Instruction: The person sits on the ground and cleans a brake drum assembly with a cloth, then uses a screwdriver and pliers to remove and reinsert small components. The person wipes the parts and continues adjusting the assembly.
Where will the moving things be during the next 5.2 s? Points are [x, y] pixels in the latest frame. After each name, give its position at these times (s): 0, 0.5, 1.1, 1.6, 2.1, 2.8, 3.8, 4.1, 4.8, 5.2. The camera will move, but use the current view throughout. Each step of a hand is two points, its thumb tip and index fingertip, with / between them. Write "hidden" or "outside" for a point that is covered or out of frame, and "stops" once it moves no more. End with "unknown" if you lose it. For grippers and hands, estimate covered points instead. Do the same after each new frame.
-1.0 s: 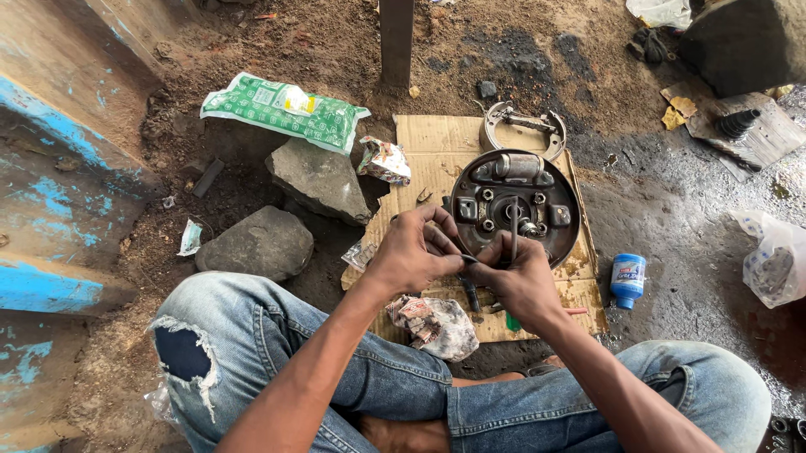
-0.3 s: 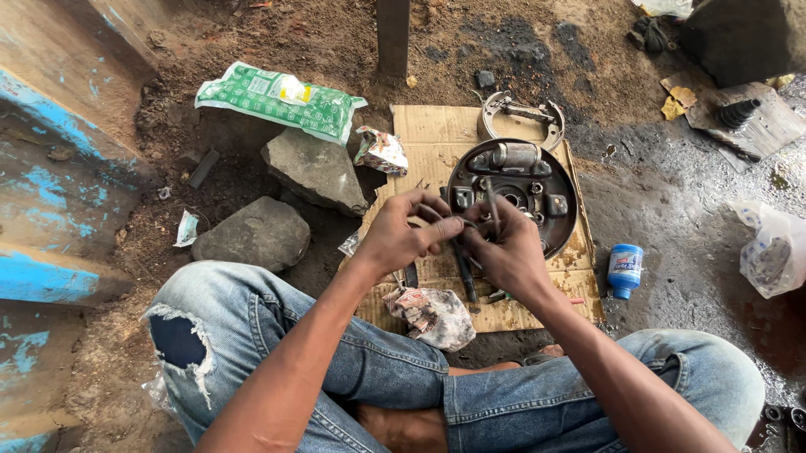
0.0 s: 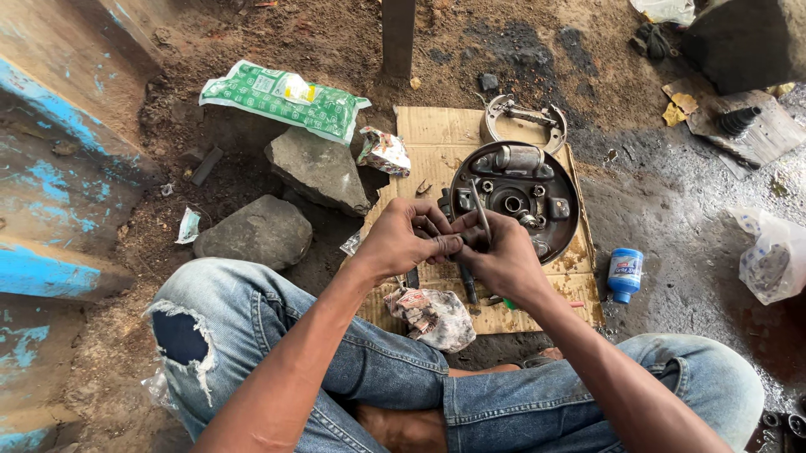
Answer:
green-handled screwdriver: [492, 245] [470, 273] [460, 300] [474, 310] [469, 273] [428, 293] [528, 311] [528, 311] [551, 298] [604, 284]
stained cloth rag: [431, 317] [431, 317] [439, 332] [438, 332] [401, 269] [369, 289] stops
red-handled pliers: [531, 301] [531, 301] [531, 301] [531, 301] [531, 301] [531, 301] [531, 301] [531, 301] [520, 291] [523, 283]
black cylindrical cup: hidden [437, 276] [442, 304] [456, 318] [443, 267] [407, 291] stops
left hand: [457, 244]/[449, 234] [385, 255]/[391, 247] [394, 312]/[407, 324] [391, 308]/[397, 308] [404, 244]/[410, 240] [365, 272]/[361, 260] [380, 272]/[380, 265] [382, 271]/[383, 265] [391, 276]/[401, 251] [391, 246]/[399, 245]
right hand: [449, 247]/[454, 237] [443, 275]/[435, 268] [440, 304]/[448, 304] [458, 324]/[447, 328] [448, 266]/[438, 251] [400, 295]/[409, 274] [506, 308]/[489, 273] [507, 306]/[496, 276] [520, 312]/[511, 297] [586, 299]/[580, 289]

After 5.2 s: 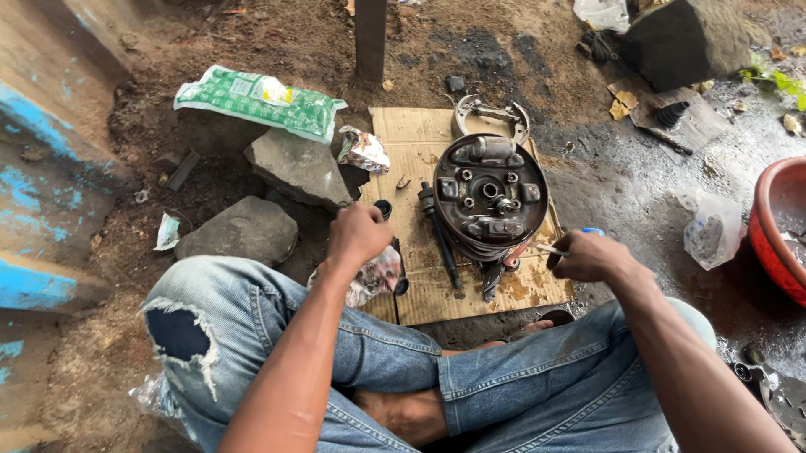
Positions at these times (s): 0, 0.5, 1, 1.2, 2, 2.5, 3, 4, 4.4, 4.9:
green-handled screwdriver: [573, 257] [547, 189] [536, 180] [490, 184] [473, 191] [500, 185] [573, 156] [556, 151] [553, 156] [550, 156]
small black rubber seal: hidden [392, 219] [419, 196] [424, 189] [424, 195] hidden hidden hidden hidden hidden
small metal piston: [505, 204] [505, 204] [495, 187] [445, 188] [430, 190] [436, 179] [533, 140] [516, 146] stops
left hand: [376, 234]/[384, 233] [396, 210]/[401, 206] [421, 189]/[431, 190] [415, 181]/[434, 184] [433, 191]/[449, 194] [448, 188]/[452, 188] [519, 145]/[528, 134] [517, 159]/[522, 140] [516, 159]/[518, 139] [513, 157]/[514, 141]
right hand: [558, 272]/[552, 264] [516, 190]/[524, 188] [498, 189]/[499, 184] [453, 201]/[445, 191] [437, 190]/[431, 193] [461, 184]/[456, 186] [547, 129]/[543, 152] [532, 144]/[530, 151] stops

